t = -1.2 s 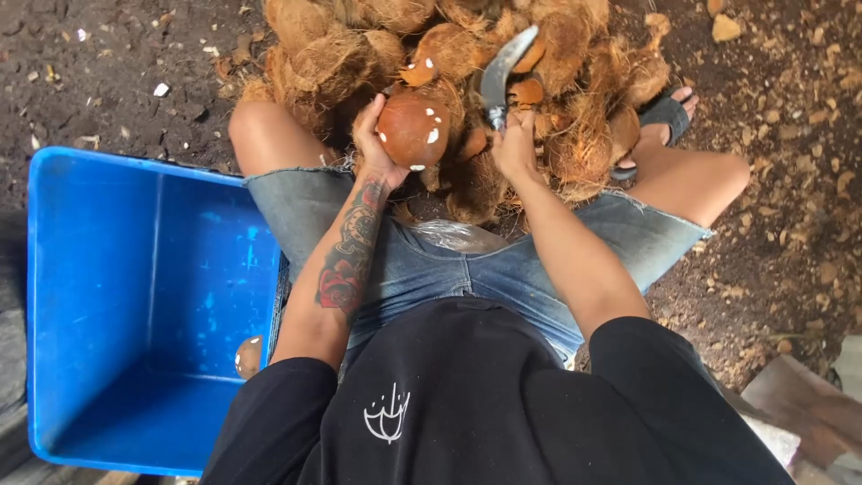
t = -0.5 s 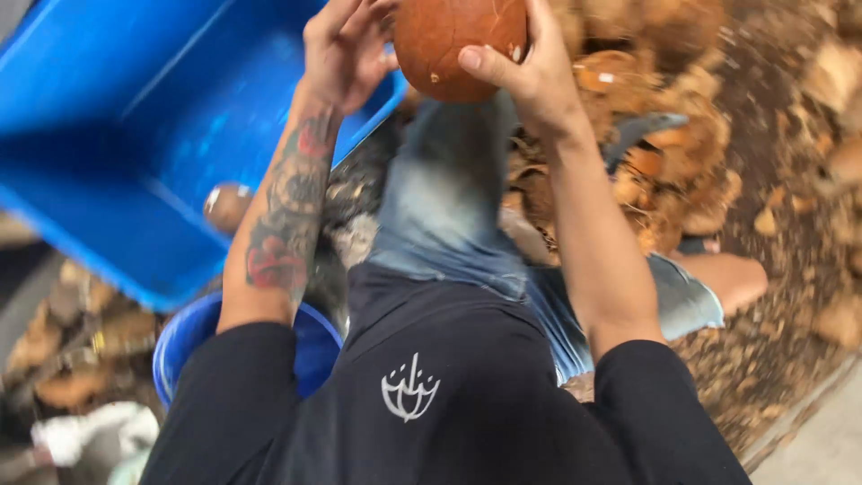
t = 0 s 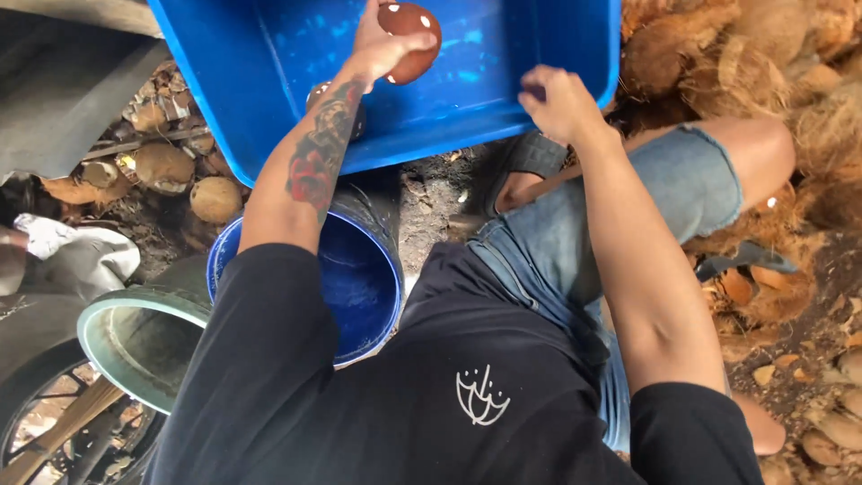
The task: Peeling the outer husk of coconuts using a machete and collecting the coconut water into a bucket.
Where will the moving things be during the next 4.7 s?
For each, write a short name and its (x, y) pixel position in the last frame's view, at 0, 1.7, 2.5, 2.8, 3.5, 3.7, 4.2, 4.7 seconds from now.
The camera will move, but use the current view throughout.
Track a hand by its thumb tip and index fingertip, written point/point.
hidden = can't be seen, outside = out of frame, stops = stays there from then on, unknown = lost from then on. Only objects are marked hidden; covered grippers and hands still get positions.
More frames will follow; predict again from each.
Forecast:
smooth reddish-brown shelled coconut: (408, 40) hidden hidden hidden (417, 88) stops
curved machete: (738, 259) (738, 259) (713, 249) (769, 297) (778, 375) (774, 400) (796, 349) outside
hairy brown coconut: hidden hidden (801, 76) (841, 213) (770, 333) (776, 343) (746, 249) (716, 182)
left hand: (432, 42)/(398, 2) (758, 79)/(752, 83) (770, 117)/(802, 35) outside (845, 344)/(796, 331) (853, 315)/(816, 310) (806, 219)/(779, 222) (760, 135)/(738, 143)
right hand: (523, 94)/(523, 80) (760, 307)/(762, 296) (680, 293)/(694, 291) (714, 301)/(722, 307) (791, 371)/(759, 337) (786, 384)/(765, 354) (750, 337)/(733, 337) outside/(835, 448)

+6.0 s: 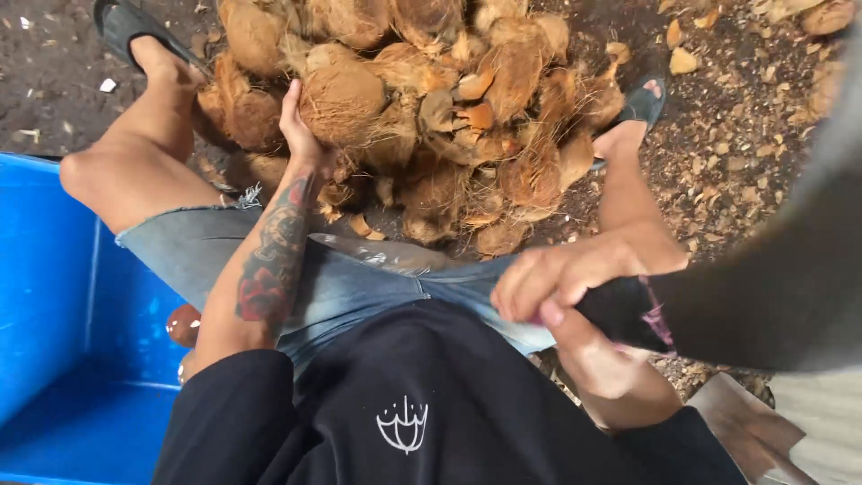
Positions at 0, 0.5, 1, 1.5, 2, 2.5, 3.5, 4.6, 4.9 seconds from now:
curved machete: (768, 303) (470, 191) (402, 183) (469, 120) (429, 109) stops
hairy brown coconut: (343, 104) (350, 120) (336, 139) (322, 117) (342, 133) (383, 162) (368, 127) (359, 156) (378, 168)
torn strip of coconut husk: hidden hidden hidden hidden hidden (410, 117) (415, 157) (538, 141) hidden
left hand: (294, 78)/(320, 69) (304, 94)/(331, 81) (283, 108)/(311, 102) (272, 106)/(311, 97) (301, 120)/(334, 109) (365, 174)/(371, 122) (382, 122)/(388, 113) (360, 170)/(357, 120) (388, 195)/(392, 141)
right hand: (541, 297)/(551, 295) (459, 279)/(458, 269) (397, 235)/(400, 241) (434, 180)/(433, 179) (412, 161)/(434, 148) (410, 106)/(420, 104) (436, 102)/(428, 157) (515, 122)/(513, 115) (383, 156)/(380, 140)

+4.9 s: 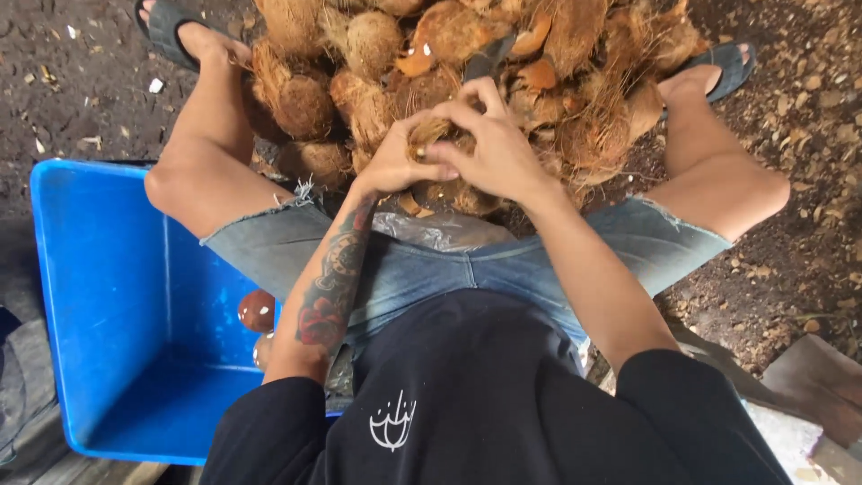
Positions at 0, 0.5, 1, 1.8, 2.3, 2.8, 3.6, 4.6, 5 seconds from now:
curved machete: (482, 65) (482, 65) (482, 65) (482, 65) (482, 65) (482, 65) (450, 35) (555, 276) (331, 227)
hairy brown coconut: (442, 145) (470, 153) (433, 152) (420, 92) (400, 83) (368, 108) (360, 104) (373, 110) (381, 117)
clump of loose coconut husk: hidden hidden hidden (675, 76) (731, 30) stops
tuft of coconut husk fibre: (434, 131) (638, 64) hidden hidden hidden hidden hidden hidden hidden
left hand: (455, 173)/(453, 115) (450, 190)/(462, 113) (407, 138)/(431, 109) (418, 86)/(417, 51) (384, 53)/(391, 51) (342, 86)/(346, 70) (319, 76)/(351, 74) (339, 86)/(358, 82) (347, 91)/(377, 87)
right hand: (447, 132)/(443, 114) (649, 63)/(643, 69) (454, 139)/(451, 126) (592, 107)/(627, 63) (699, 27)/(721, 4) unknown

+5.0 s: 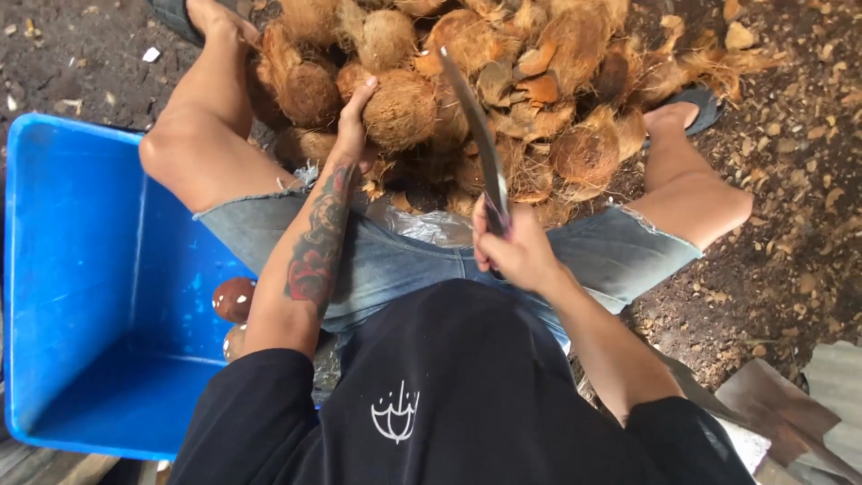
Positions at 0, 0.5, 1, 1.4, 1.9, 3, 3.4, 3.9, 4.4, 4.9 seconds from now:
curved machete: (485, 148) (487, 156) (472, 178) (487, 237) (470, 204) (663, 261) (515, 136) (499, 153) (465, 171) (613, 134)
hairy brown coconut: (400, 109) (387, 104) (399, 114) (399, 118) (402, 126) (389, 119) (381, 106) (386, 106) (409, 125) (400, 121)
left hand: (373, 79)/(398, 81) (342, 72)/(386, 70) (374, 96)/(393, 79) (381, 94)/(388, 80) (382, 93)/(396, 85) (362, 80)/(397, 88) (347, 71)/(382, 74) (347, 69)/(377, 74) (378, 88)/(404, 88) (351, 78)/(402, 86)
right hand: (481, 240)/(486, 236) (485, 220)/(487, 223) (474, 226)/(480, 239) (474, 241)/(478, 247) (484, 238)/(483, 241) (495, 239)/(507, 256) (491, 235)/(493, 228) (488, 231)/(488, 234) (470, 245)/(475, 250) (493, 231)/(509, 227)

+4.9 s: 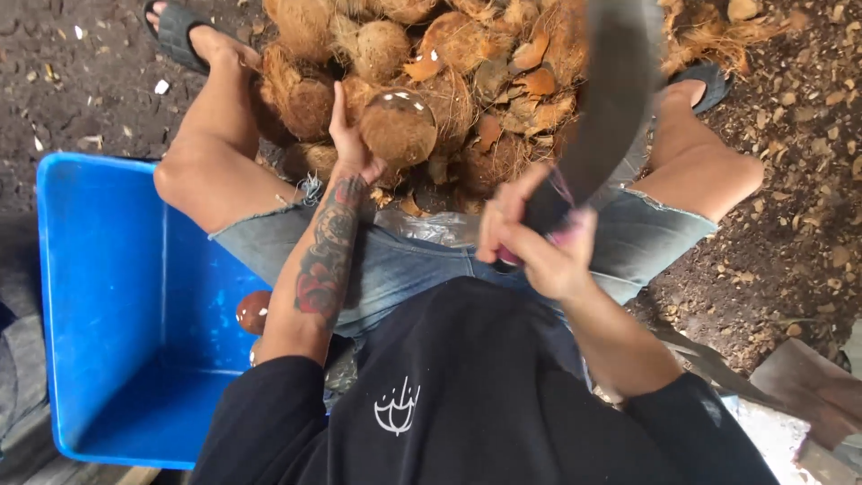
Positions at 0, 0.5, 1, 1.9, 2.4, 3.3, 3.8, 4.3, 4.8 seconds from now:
curved machete: (603, 121) (498, 163) (476, 191) (620, 184) (519, 131) (519, 243) (615, 226) (613, 185) (518, 143)
left hand: (347, 91)/(398, 93) (360, 91)/(404, 97) (341, 99)/(374, 86) (378, 96)/(403, 100) (370, 98)/(401, 91) (387, 97)/(399, 96) (383, 99)/(405, 101) (391, 99)/(402, 99) (383, 108)/(406, 110)
right hand: (493, 227)/(508, 222) (498, 230)/(499, 229) (475, 231)/(473, 236) (494, 223)/(498, 232) (497, 235)/(499, 238) (475, 230)/(478, 236) (496, 227)/(498, 237) (503, 223)/(503, 233) (498, 229)/(502, 241)

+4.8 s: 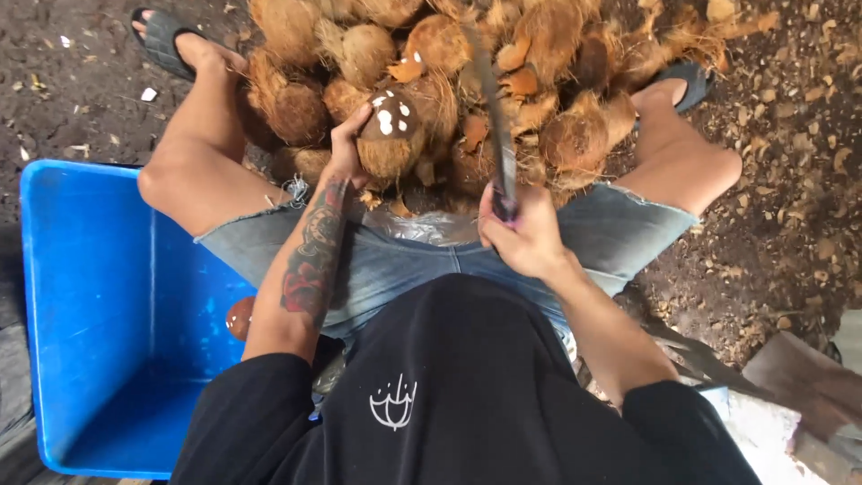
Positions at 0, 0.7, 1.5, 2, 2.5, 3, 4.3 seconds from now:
curved machete: (500, 135) (433, 157) (538, 241) (479, 117) (458, 155) (467, 130) outside
hairy brown coconut: (389, 133) (389, 122) (395, 123) (404, 101) (394, 111) (356, 100) outside
left hand: (367, 104)/(392, 107) (371, 97)/(389, 88) (381, 95)/(391, 95) (360, 88)/(400, 78) (366, 77)/(393, 78) (308, 72)/(350, 66) outside
right hand: (482, 222)/(486, 233) (454, 234)/(462, 237) (472, 216)/(468, 190) (453, 213)/(452, 206) (476, 220)/(477, 217) (469, 221)/(470, 222) (356, 468)/(363, 465)

